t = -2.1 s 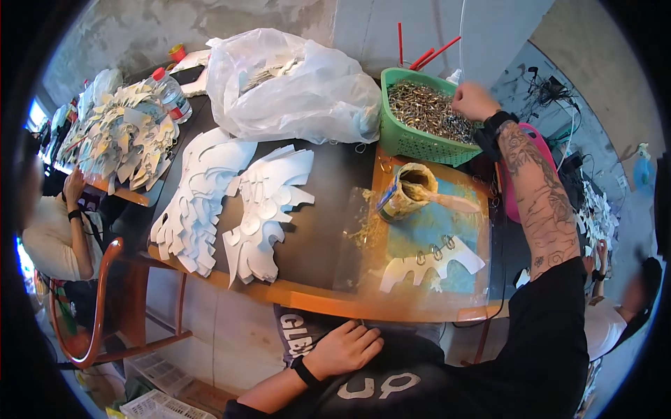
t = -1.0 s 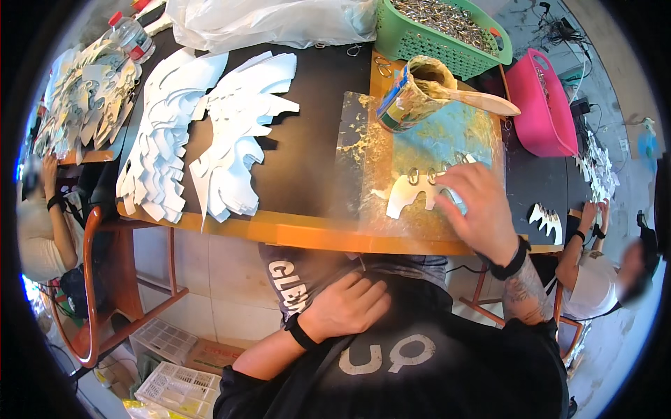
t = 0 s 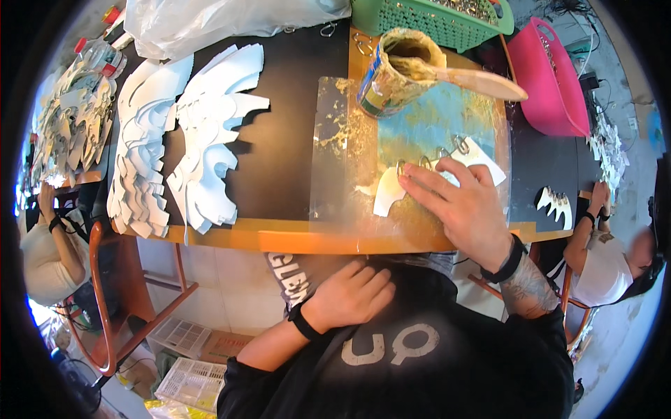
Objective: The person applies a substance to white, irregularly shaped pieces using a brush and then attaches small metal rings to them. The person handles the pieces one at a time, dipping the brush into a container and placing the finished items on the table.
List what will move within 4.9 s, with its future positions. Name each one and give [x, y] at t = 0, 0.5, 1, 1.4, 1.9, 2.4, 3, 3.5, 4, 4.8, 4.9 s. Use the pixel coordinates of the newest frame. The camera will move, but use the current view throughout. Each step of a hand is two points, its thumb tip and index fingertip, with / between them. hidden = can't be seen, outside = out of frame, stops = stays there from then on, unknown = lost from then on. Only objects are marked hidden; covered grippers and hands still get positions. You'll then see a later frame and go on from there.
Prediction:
white notched piece with metal rings: [436, 170] [436, 170] [430, 169] [428, 168] [435, 171] [452, 173] [555, 163] [572, 167] stops
small metal ring: [460, 145] [460, 145] [459, 144] [459, 145] [462, 146] [478, 149] [576, 154] [574, 161] [574, 161] hidden hidden
left hand: [379, 295]/[387, 285] [390, 286]/[396, 279] [372, 252]/[373, 252] [332, 203]/[330, 200] [332, 203]/[331, 202] [331, 204]/[331, 201] [317, 202]/[319, 199] [307, 201]/[313, 196] [293, 211]/[305, 211] [188, 155]/[176, 150] [197, 150]/[183, 145]
right hand: [440, 203]/[410, 176] [507, 178]/[513, 161] [490, 174]/[494, 163] [488, 163]/[489, 162] [488, 160]/[487, 156] [519, 176]/[520, 171] [592, 167]/[591, 164] [595, 188]/[595, 189] [563, 216]/[564, 216] [537, 202]/[537, 204] [536, 202]/[536, 204]

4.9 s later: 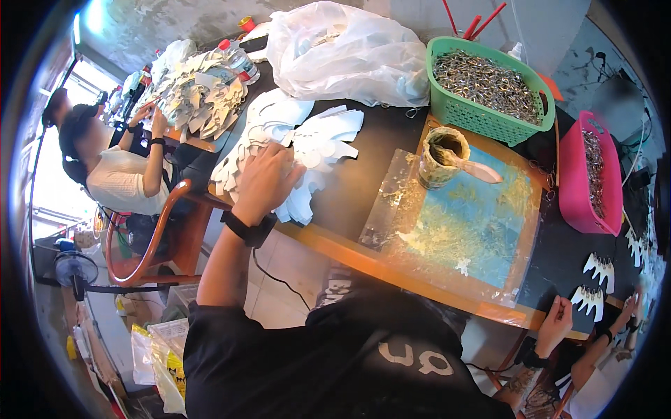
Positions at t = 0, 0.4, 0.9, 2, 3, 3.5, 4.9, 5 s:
plain white notched piece: [320, 157] [318, 172] [355, 224] [442, 245] stops
wooden-handled glue brush: [469, 167] [469, 167] [469, 167] [475, 164] [494, 139] [508, 141] [491, 223] [463, 235]
glue-crusted can: [442, 158] [442, 158] [442, 158] [443, 158] [449, 170] [448, 170] [443, 161] [443, 161]
left hand: [298, 168]/[289, 161] [299, 167]/[296, 160] [335, 250]/[328, 236] [436, 189]/[430, 143] [439, 202]/[435, 150] [439, 201]/[437, 150] [410, 303]/[418, 272] [417, 307]/[422, 271]
right hand: [558, 299]/[558, 301] [558, 299]/[558, 301] [513, 290]/[513, 288] [476, 178]/[484, 152] [501, 146]/[502, 128] [523, 148]/[521, 134] [536, 223]/[528, 214] [497, 230]/[492, 225]

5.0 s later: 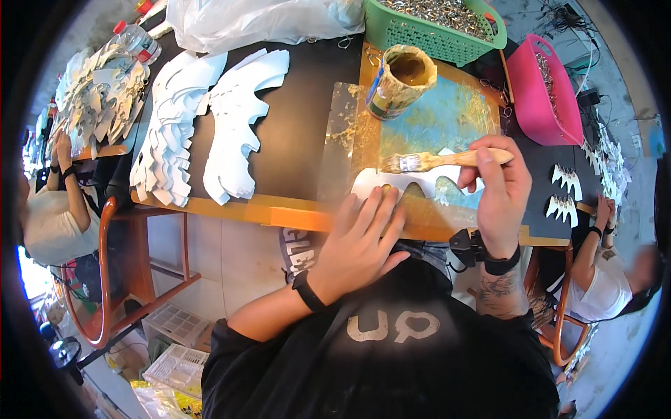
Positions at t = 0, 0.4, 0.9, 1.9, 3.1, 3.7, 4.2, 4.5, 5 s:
wooden-handled glue brush: [447, 160] [435, 170] [416, 183] [408, 187] [433, 176] [480, 176] [444, 182] [482, 174] [441, 191]
right hand: [482, 149]/[473, 145] [461, 163]/[462, 156] [432, 182]/[436, 175] [432, 179]/[435, 170] [461, 170]/[463, 169] [499, 174]/[502, 174] [468, 180]/[472, 177] [490, 176]/[493, 174] [450, 192]/[458, 187]

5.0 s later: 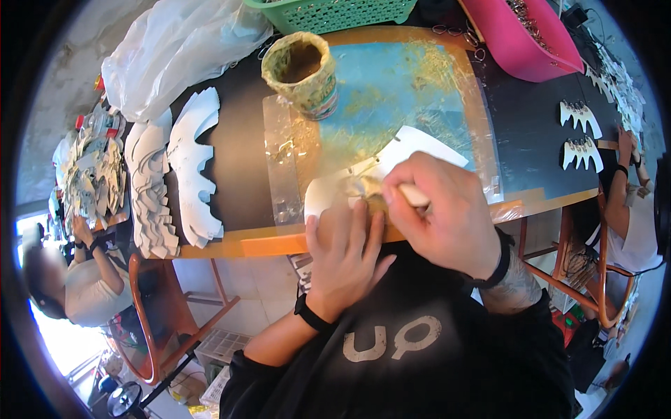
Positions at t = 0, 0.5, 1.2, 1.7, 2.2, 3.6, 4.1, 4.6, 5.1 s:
wooden-handled glue brush: [386, 190] [424, 152] [305, 28] [386, 23] [533, 118] [429, 149] [427, 147] [459, 124] [467, 121]
left hand: [389, 257]/[375, 215] [391, 258]/[381, 215] [398, 256]/[384, 215] [396, 255]/[385, 214] [407, 252]/[390, 210] [418, 245]/[411, 197] [419, 244]/[408, 198] stops
right hand: [400, 187]/[407, 179] [444, 145]/[447, 141] outside/[323, 2] outside [605, 138]/[587, 114] [442, 141]/[449, 135] [438, 142]/[447, 134] [467, 120]/[474, 114] [471, 113]/[480, 108]

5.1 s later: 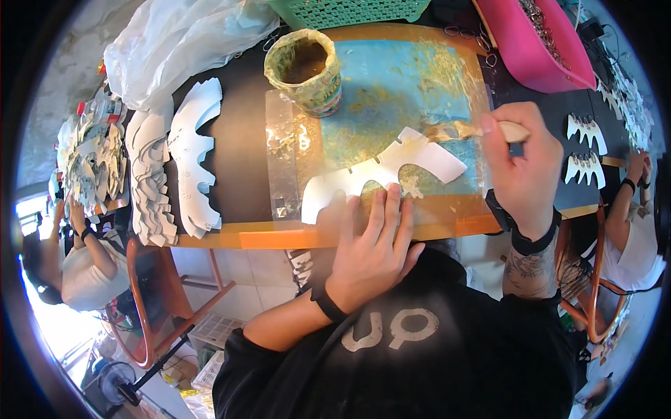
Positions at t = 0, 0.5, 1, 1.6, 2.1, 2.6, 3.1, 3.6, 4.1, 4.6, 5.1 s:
wooden-handled glue brush: [474, 131] [492, 63] outside outside [536, 111] [461, 129] [466, 137] [432, 175] [456, 150] [448, 154] [472, 157]
left hand: [416, 245]/[406, 201] [421, 247]/[409, 202] [420, 247]/[410, 202] [420, 245]/[409, 202] [427, 240]/[420, 197] [451, 235]/[443, 182] stops
right hand: [479, 124]/[488, 120] [529, 54]/[535, 49] outside outside [585, 124]/[584, 103] [475, 123]/[482, 121] [471, 143]/[476, 134] [439, 177]/[440, 164] [465, 159]/[473, 145] [460, 160]/[464, 153] [491, 162]/[493, 154]

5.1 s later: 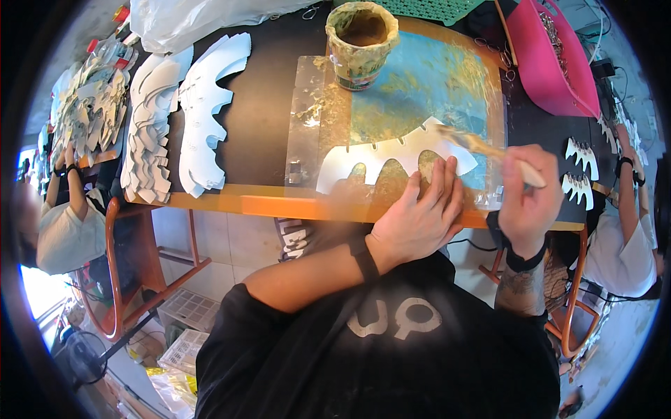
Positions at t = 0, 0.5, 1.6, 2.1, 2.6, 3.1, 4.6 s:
wooden-handled glue brush: [491, 152] [546, 122] [473, 26] [410, 161] [371, 167] [415, 152] [452, 152]
left hand: [457, 224]/[453, 179] [429, 245]/[440, 218] [352, 242]/[357, 227] [377, 239]/[371, 194] [379, 241]/[377, 196] [375, 238]/[372, 194] [365, 233]/[366, 193]
right hand: [507, 159]/[509, 152] [578, 148]/[580, 128] [498, 9]/outside [428, 153]/[437, 144] [383, 168]/[388, 158] [420, 154]/[428, 146] [462, 148]/[471, 141]

